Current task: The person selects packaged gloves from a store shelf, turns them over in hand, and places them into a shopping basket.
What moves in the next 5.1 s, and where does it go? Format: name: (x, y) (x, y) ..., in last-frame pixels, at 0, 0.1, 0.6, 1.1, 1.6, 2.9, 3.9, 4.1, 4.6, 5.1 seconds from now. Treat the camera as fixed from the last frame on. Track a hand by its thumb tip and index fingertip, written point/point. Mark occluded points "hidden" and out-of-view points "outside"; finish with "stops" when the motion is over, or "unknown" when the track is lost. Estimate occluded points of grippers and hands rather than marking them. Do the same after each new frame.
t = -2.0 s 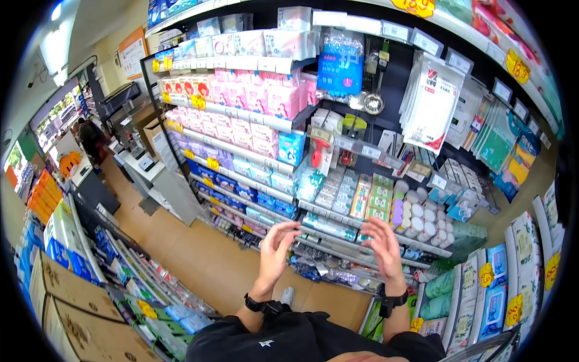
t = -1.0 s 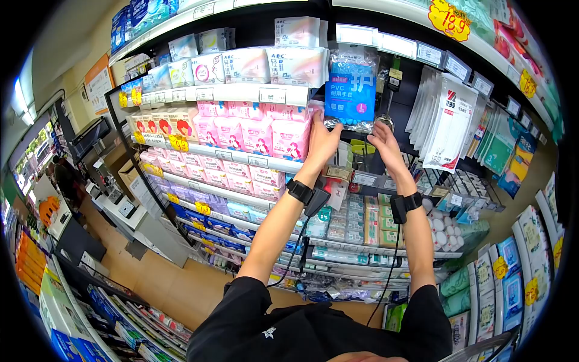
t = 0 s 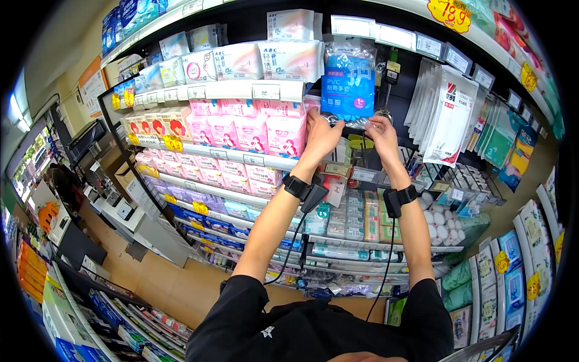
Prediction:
pack of blue PVC gloves: (349, 85) (351, 85) (356, 88) (359, 92) (362, 98) (370, 128) (404, 257) (416, 274) (431, 313) (421, 323)
left hand: (341, 122)/(315, 110) (340, 120)/(316, 109) (336, 110)/(332, 103) (337, 115)/(334, 108) (338, 124)/(335, 115) (349, 163)/(338, 137) (379, 270)/(377, 254) (383, 283)/(387, 272) (410, 325)/(413, 308) (411, 333)/(404, 311)
right hand: (367, 124)/(369, 119) (369, 121)/(370, 119) (380, 119)/(376, 117) (385, 127)/(381, 123) (391, 138)/(387, 132) (403, 184)/(401, 174) (409, 281)/(418, 266) (417, 294)/(426, 279) (419, 325)/(429, 302) (415, 333)/(412, 316)

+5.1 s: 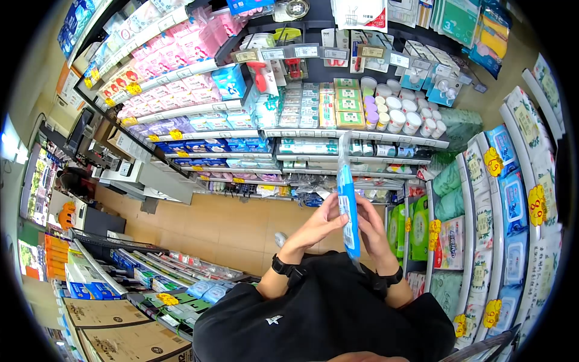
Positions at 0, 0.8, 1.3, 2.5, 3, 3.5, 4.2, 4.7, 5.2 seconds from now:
pack of blue PVC gloves: (348, 201) (356, 194) (354, 197) (363, 194) (359, 196) (352, 209) (360, 208) (362, 211) (397, 204)
left hand: (347, 217)/(345, 192) (330, 201)/(330, 186) (328, 203)/(328, 188) (334, 200)/(335, 187) (328, 197)/(332, 186) (343, 212)/(344, 199) (345, 211)/(337, 196) (344, 208)/(345, 197) (380, 194)/(387, 190)
right hand: (354, 220)/(352, 197) (381, 209)/(380, 196) (382, 212)/(381, 199) (389, 216)/(388, 203) (381, 217)/(390, 199) (359, 226)/(366, 208) (385, 221)/(376, 208) (381, 221)/(378, 215) (407, 226)/(410, 219)

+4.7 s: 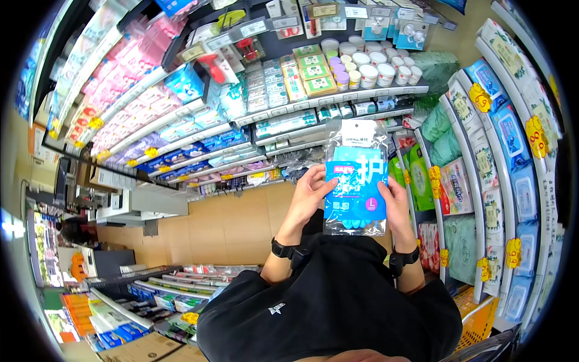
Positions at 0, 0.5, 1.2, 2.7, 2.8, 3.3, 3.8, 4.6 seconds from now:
pack of blue PVC gloves: (356, 179) (392, 161) (441, 253) outside (468, 361) (475, 349) (465, 343) (457, 338)
left hand: (336, 180)/(334, 169) (370, 157)/(377, 151) (435, 235)/(441, 234) (469, 357)/(468, 354) (471, 355)/(470, 351) (473, 347)/(479, 336) (467, 345)/(466, 338) (456, 339)/(455, 331)
right hand: (379, 184)/(374, 178) (408, 184)/(409, 175) (431, 276)/(439, 271) outside outside (466, 360)/(469, 361) (457, 349)/(460, 350) (452, 343)/(454, 340)

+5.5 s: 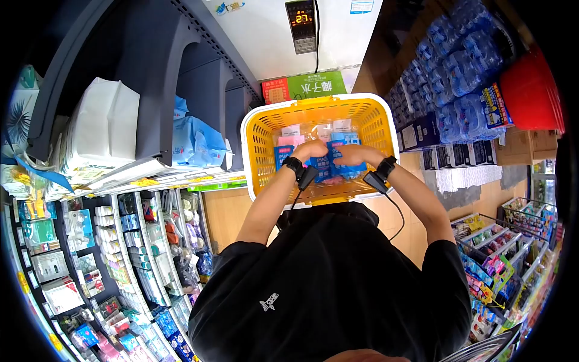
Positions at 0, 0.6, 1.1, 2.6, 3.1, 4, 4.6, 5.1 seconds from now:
left hand: (327, 152)/(327, 154) (318, 180)/(325, 162) (255, 254)/(240, 235) (168, 344)/(162, 341) (151, 341)/(147, 339) (119, 353)/(115, 352) (96, 341)/(97, 345) (94, 338)/(99, 345)
right hand: (337, 165)/(341, 158) (402, 195)/(392, 163) (333, 239)/(314, 214) (153, 324)/(147, 319) (131, 317)/(128, 315) (98, 333)/(92, 331) (92, 331)/(83, 326) (91, 330)/(85, 326)

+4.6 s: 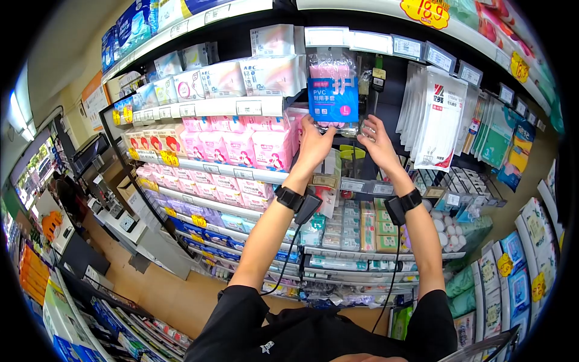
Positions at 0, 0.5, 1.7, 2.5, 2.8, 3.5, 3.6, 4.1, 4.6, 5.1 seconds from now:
pack of pink PVC gloves: (333, 92) (334, 93) (335, 92) (342, 101) (341, 107) (345, 144) (345, 171) (380, 242) (422, 284) (434, 328)
left hand: (334, 127)/(311, 114) (336, 124)/(305, 117) (334, 117)/(305, 110) (333, 116)/(318, 108) (335, 125)/(315, 109) (329, 169)/(313, 145) (327, 190)/(317, 170) (357, 255)/(358, 250) (387, 291)/(394, 291) (425, 335)/(421, 319)
right hand: (359, 137)/(367, 117) (352, 132)/(359, 117) (356, 125)/(354, 121) (381, 132)/(375, 124) (383, 142)/(378, 135) (380, 199)/(381, 180) (377, 223)/(380, 200) (398, 272)/(402, 258) (433, 306)/(437, 291) (433, 338)/(437, 322)

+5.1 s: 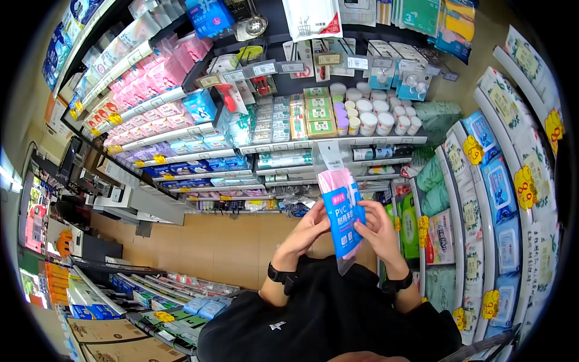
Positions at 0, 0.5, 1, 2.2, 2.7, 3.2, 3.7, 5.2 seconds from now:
pack of pink PVC gloves: (342, 208) (350, 220) (356, 210) (358, 208) (357, 209) (355, 211) (355, 213) (360, 243)
left hand: (332, 217)/(336, 199) (343, 227)/(347, 216) (329, 219)/(330, 211) (329, 220)/(328, 221) (329, 220)/(330, 219) (319, 217)/(327, 217) (327, 225)/(331, 219) (342, 244)/(338, 244)
right hand: (356, 226)/(359, 204) (357, 240)/(355, 222) (381, 225)/(378, 215) (384, 223)/(381, 214) (382, 226)/(382, 214) (379, 229)/(387, 211) (375, 233)/(387, 213) (381, 252)/(380, 242)

